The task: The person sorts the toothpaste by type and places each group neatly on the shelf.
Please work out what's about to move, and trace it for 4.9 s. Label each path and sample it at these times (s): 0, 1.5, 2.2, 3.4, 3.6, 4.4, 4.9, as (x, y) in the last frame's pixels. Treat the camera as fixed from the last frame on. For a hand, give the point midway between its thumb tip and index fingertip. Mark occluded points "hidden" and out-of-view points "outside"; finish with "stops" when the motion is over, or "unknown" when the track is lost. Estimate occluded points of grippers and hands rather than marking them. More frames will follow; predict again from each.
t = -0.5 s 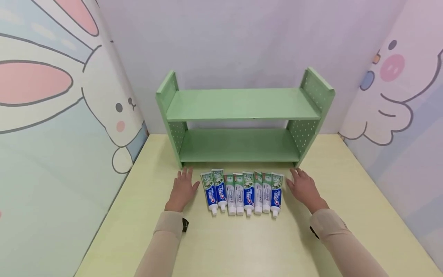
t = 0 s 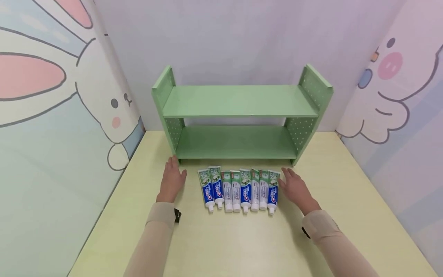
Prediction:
left hand: (176, 164) (170, 148) stops
right hand: (283, 175) (276, 187) (276, 192) (274, 192) (274, 193) (280, 192) (281, 187)

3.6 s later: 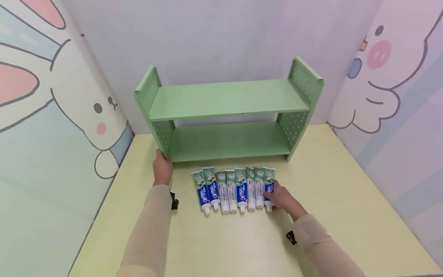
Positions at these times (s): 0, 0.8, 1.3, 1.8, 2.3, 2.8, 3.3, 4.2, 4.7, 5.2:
blue and green Crest toothpaste tube: (269, 189) (273, 188) (273, 183) (274, 172) (274, 160) (273, 152) (272, 147) (269, 140) stops
right hand: (270, 190) (276, 189) (277, 184) (276, 172) (277, 160) (276, 151) (276, 145) (272, 140) stops

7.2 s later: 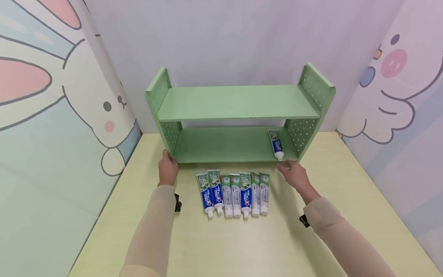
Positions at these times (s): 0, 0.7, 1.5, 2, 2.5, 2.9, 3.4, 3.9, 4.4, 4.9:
right hand: (284, 164) (282, 180) (276, 190) (272, 196) (270, 199) (267, 201) (265, 204) (265, 203) (266, 201) (268, 200)

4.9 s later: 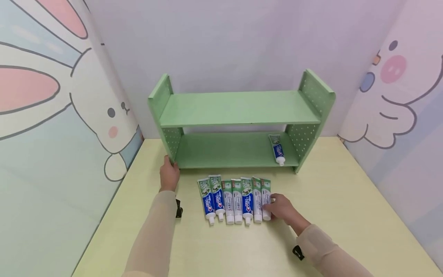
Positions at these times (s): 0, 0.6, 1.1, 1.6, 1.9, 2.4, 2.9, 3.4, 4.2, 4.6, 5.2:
white and green toothpaste tube: (267, 200) (267, 200) (267, 201) (269, 199) (270, 198) (271, 196) (272, 194) (274, 190) (278, 183) (283, 177) (290, 162)
right hand: (269, 205) (269, 205) (270, 206) (271, 204) (272, 204) (274, 202) (275, 200) (278, 196) (282, 190) (286, 183) (294, 168)

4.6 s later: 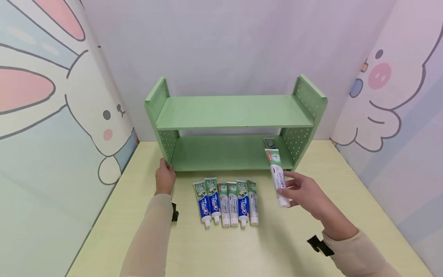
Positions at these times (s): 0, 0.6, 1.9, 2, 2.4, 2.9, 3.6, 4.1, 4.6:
white and green toothpaste tube: (278, 178) (285, 163) (290, 130) (290, 128) (289, 120) (288, 115) (285, 114) stops
right hand: (281, 184) (289, 169) (294, 133) (294, 130) (293, 122) (291, 116) (289, 113) stops

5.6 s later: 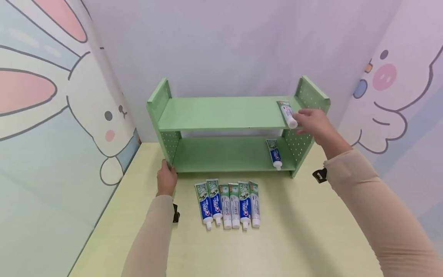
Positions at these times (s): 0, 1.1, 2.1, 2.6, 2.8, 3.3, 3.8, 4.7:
right hand: (298, 112) (299, 134) (285, 152) (278, 162) (275, 166) (268, 178) (265, 187) (260, 204)

